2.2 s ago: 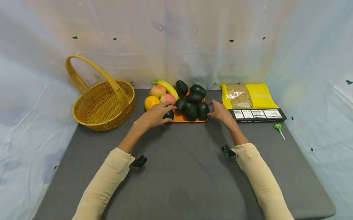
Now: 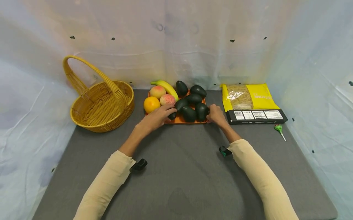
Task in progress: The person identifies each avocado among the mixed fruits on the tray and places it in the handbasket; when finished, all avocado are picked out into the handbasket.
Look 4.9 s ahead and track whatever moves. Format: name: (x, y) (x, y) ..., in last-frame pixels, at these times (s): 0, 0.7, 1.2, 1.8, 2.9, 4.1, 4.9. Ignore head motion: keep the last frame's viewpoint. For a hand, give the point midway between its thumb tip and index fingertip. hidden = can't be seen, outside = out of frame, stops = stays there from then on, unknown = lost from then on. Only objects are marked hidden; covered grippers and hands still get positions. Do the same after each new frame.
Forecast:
dark green avocado: (172, 115) (170, 109) (162, 105) (131, 110) (91, 100) (112, 100) (112, 100)
left hand: (171, 116) (170, 110) (162, 107) (129, 109) (92, 96) (95, 98) (72, 113)

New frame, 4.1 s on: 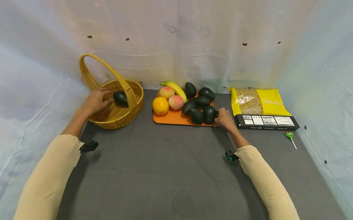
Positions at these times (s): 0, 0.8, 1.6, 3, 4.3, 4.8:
yellow wicker handbasket: (114, 104) (117, 106) (121, 102) stops
left hand: (107, 96) (85, 109) (99, 111) (130, 100) (197, 117) (196, 116)

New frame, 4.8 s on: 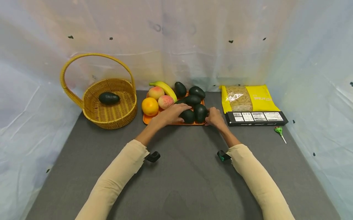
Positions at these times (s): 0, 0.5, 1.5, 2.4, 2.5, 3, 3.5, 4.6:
dark green avocado: (188, 116) (187, 116) (177, 105) (144, 96) (139, 97) (121, 90) (117, 88) (113, 92)
left hand: (186, 115) (185, 116) (174, 105) (139, 100) (134, 99) (113, 93) (110, 89) (106, 90)

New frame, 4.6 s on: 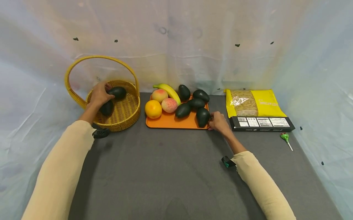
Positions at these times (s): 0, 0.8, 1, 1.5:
left hand: (110, 92) (110, 90) (112, 88) (119, 79)

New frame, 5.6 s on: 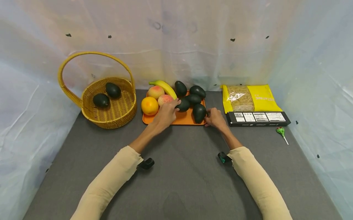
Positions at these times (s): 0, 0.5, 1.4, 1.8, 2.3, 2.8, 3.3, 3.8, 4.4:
dark green avocado: (183, 105) (178, 97) (137, 90) (119, 90) (121, 87) (124, 89) (121, 93) stops
left hand: (177, 104) (173, 97) (129, 90) (111, 89) (114, 84) (116, 88) (117, 94) (115, 91) (119, 87)

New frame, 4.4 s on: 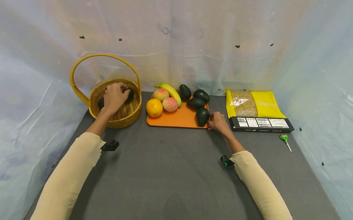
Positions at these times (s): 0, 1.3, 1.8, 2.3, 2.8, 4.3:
dark green avocado: (202, 117) (202, 117) (203, 116) (204, 115) (203, 115) (161, 99)
left hand: (126, 88) (188, 112) (199, 117) (201, 115) (200, 115) (158, 98)

